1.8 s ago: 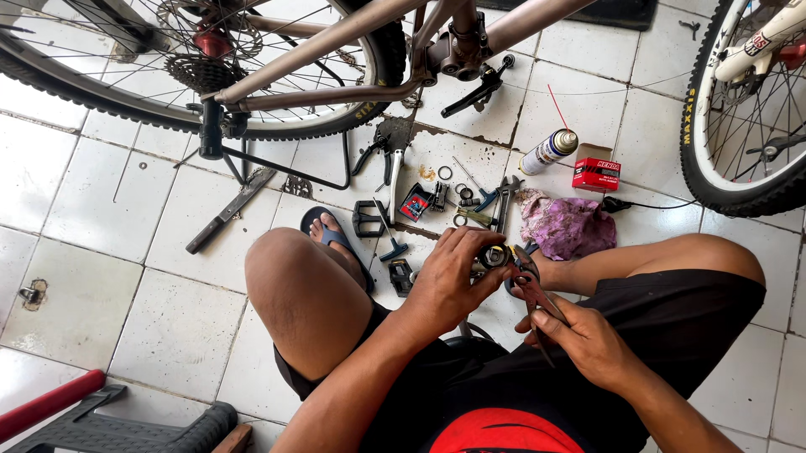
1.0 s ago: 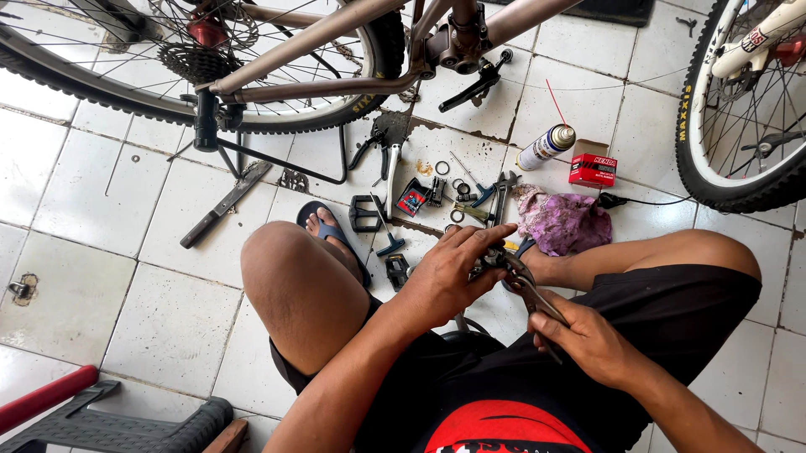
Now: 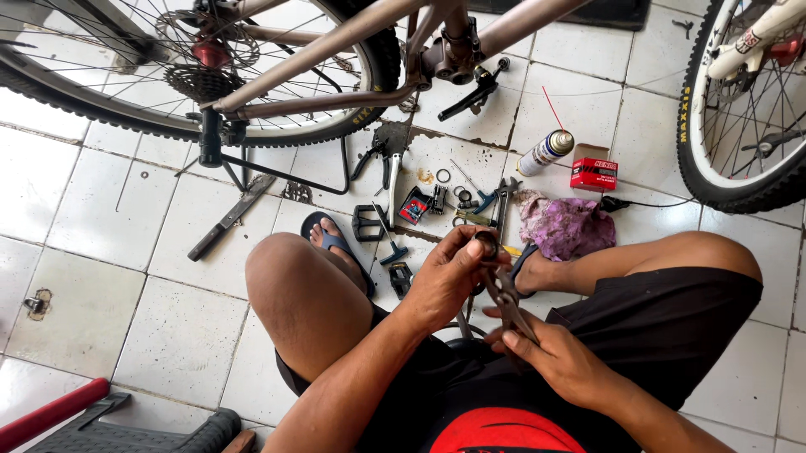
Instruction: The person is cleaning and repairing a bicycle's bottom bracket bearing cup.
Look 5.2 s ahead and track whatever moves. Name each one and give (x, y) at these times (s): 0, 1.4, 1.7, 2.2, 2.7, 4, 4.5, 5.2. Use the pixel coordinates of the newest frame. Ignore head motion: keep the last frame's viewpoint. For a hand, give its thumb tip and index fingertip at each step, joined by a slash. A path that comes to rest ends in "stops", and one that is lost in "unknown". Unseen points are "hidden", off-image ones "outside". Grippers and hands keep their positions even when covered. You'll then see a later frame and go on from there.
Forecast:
small metal bearing cup ring: (486, 244) (431, 186) (458, 184) (458, 185) (489, 225) (467, 214) (721, 216) outside
silver slip-joint pliers: (509, 310) (544, 208) (525, 207) (515, 212) (525, 242) (513, 228) (683, 310) outside
left hand: (479, 245)/(491, 237) (419, 183)/(423, 177) (452, 184)/(446, 191) (467, 185)/(454, 170) (503, 245)/(494, 214) (486, 221)/(482, 198) unknown
right hand: (505, 333)/(483, 313) (544, 231)/(541, 227) (523, 229)/(519, 222) (522, 244)/(519, 230) (533, 261)/(527, 231) (504, 242)/(505, 234) unknown

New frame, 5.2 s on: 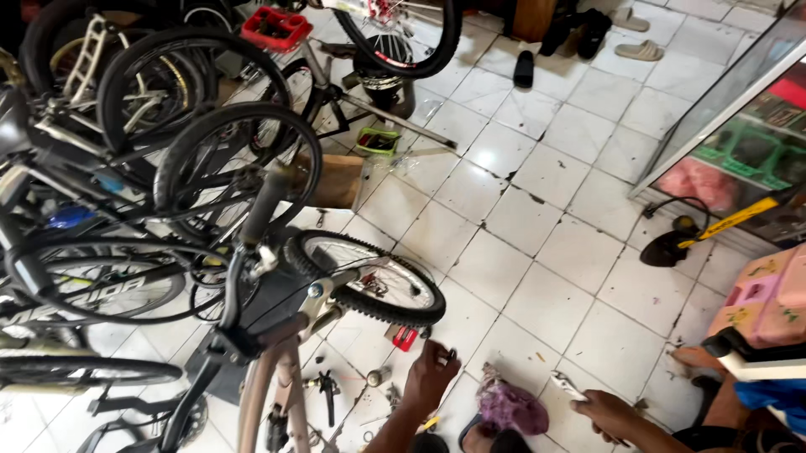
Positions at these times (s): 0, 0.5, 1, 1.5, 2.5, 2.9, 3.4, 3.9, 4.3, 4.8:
small metal bearing cup ring: (450, 356) (529, 250) (526, 43) outside outside outside outside outside outside outside
silver slip-joint pliers: (573, 391) (601, 294) (624, 216) (598, 89) outside outside stops
left hand: (458, 362)/(444, 357) (535, 248)/(531, 254) (519, 40)/(524, 52) outside outside outside outside outside outside outside

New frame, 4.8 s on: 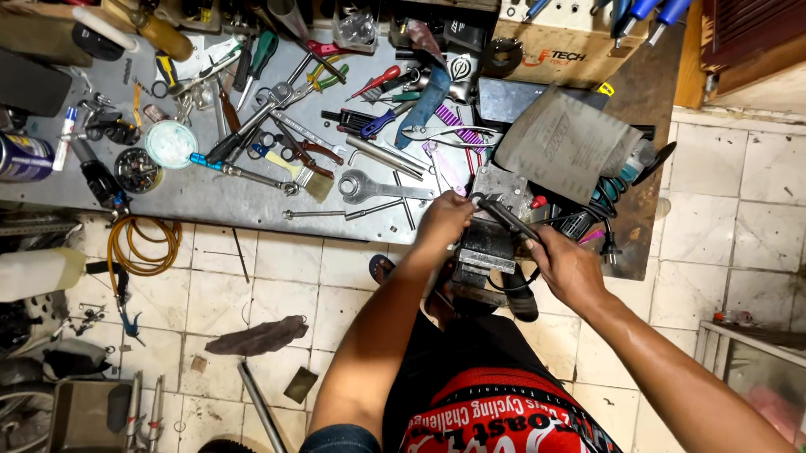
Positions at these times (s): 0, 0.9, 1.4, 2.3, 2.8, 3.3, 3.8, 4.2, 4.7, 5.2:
small metal bearing cup ring: (476, 201) (474, 199) (475, 199) (476, 196) (450, 264) (446, 251) (395, 242) (324, 221) (344, 224) (353, 221)
small dark metal hammer: (514, 221) (507, 208) (518, 217) (511, 204) (540, 238) (514, 224) (439, 204) (435, 160) (375, 142) (375, 142)
left hand: (472, 208)/(469, 212) (465, 205)/(464, 207) (470, 209)/(465, 211) (470, 208)/(465, 207) (454, 277)/(454, 280) (445, 256)/(442, 256) (389, 237)/(394, 247) (314, 214)/(327, 224) (344, 216)/(350, 220) (364, 222)/(365, 221)
right hand: (532, 246)/(534, 232) (526, 234)/(528, 221) (536, 244)/(536, 231) (528, 227)/(525, 212) (548, 262)/(545, 248) (523, 251)/(528, 231) (453, 236)/(452, 234) (441, 179)/(455, 163) (329, 233)/(332, 204) (334, 234)/(349, 207)

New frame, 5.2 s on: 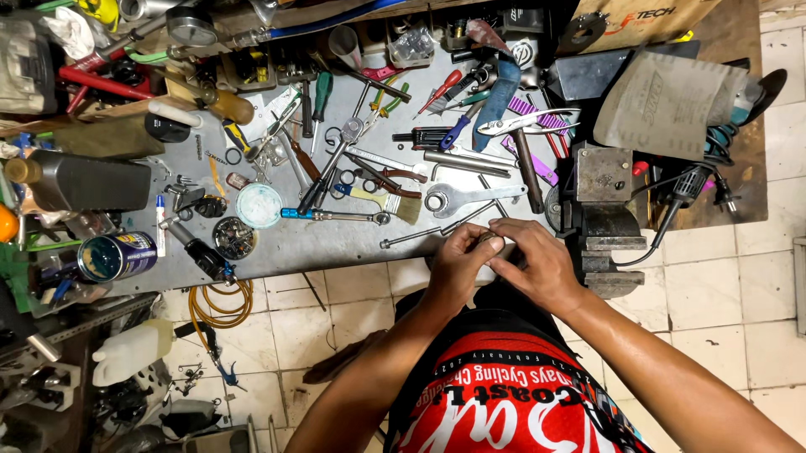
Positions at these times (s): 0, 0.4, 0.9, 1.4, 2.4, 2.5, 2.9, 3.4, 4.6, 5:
small metal bearing cup ring: (491, 242) (495, 240) (497, 234) (501, 229) (494, 217) (495, 219) (499, 217) (502, 220) (566, 228) (607, 215)
left hand: (495, 239)/(491, 237) (498, 238)/(494, 238) (503, 232)/(498, 231) (505, 226)/(499, 224) (501, 210)/(497, 210) (506, 214)/(500, 212) (507, 210)/(501, 209) (504, 213)/(501, 210) (570, 221)/(564, 219) (613, 212)/(606, 213)
right hand: (485, 261)/(494, 230) (492, 258)/(498, 229) (495, 255)/(499, 222) (495, 243)/(503, 213) (484, 234)/(490, 196) (484, 238)/(491, 199) (486, 237)/(495, 196) (495, 240)/(499, 203) (556, 243)/(570, 210) (596, 230)/(612, 195)

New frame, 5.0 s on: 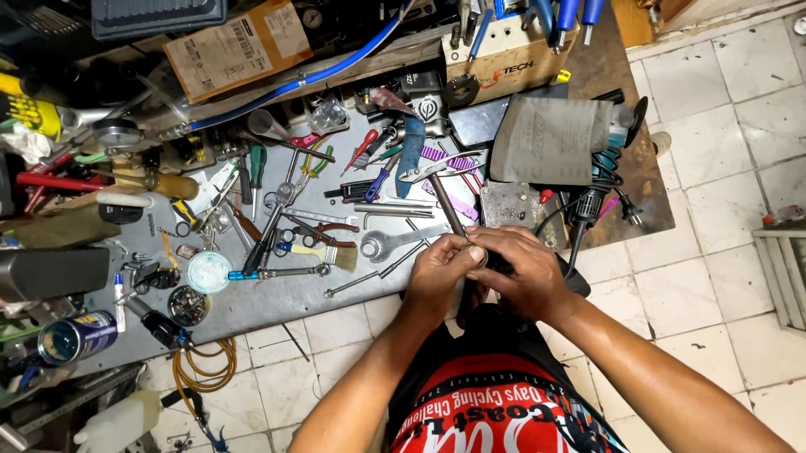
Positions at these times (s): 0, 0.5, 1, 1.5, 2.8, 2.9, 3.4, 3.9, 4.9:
small metal bearing cup ring: (476, 255) (507, 244) (504, 233) (499, 224) (493, 221) (492, 224) (503, 240) (511, 245) (464, 256)
left hand: (483, 252)/(479, 252) (504, 237)/(500, 235) (500, 225)/(496, 224) (496, 217)/(492, 216) (483, 223)/(491, 220) (483, 230)/(479, 217) (513, 251)/(502, 222) (523, 253)/(514, 224) (451, 259)/(463, 245)
right hand: (466, 271)/(472, 239) (502, 260)/(508, 229) (497, 247)/(503, 220) (490, 231)/(499, 209) (492, 239)/(495, 206) (506, 234)/(506, 207) (529, 248)/(507, 240) (529, 247)/(508, 242) (471, 280)/(456, 245)

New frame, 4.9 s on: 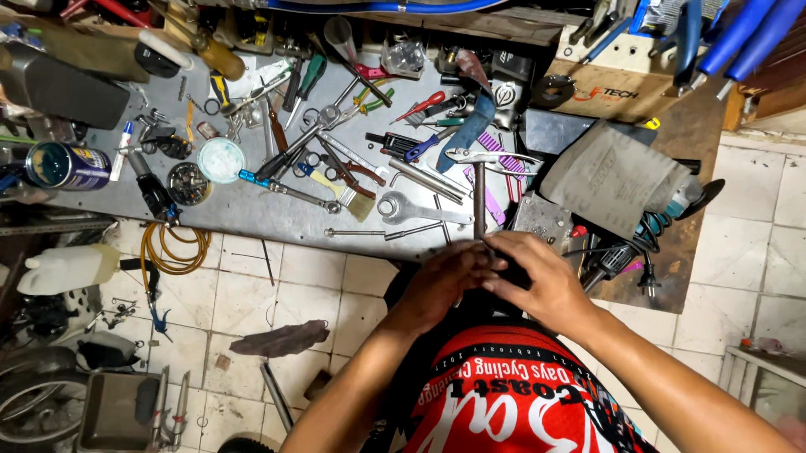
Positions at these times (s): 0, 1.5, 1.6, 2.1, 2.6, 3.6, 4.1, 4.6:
small metal bearing cup ring: (487, 255) (511, 256) (512, 257) (514, 256) (516, 252) (515, 240) (515, 250) (515, 261)
left hand: (473, 253)/(488, 244) (521, 257)/(517, 255) (520, 257)/(515, 255) (522, 256)/(518, 253) (522, 250)/(517, 248) (502, 239)/(513, 233) (508, 249)/(517, 248) (507, 260)/(511, 259)
right hand: (484, 282)/(487, 242) (503, 274)/(511, 244) (501, 277)/(509, 247) (503, 276)/(513, 245) (501, 270)/(513, 238) (508, 262)/(526, 224) (529, 248)/(529, 235) (528, 258)/(524, 249)

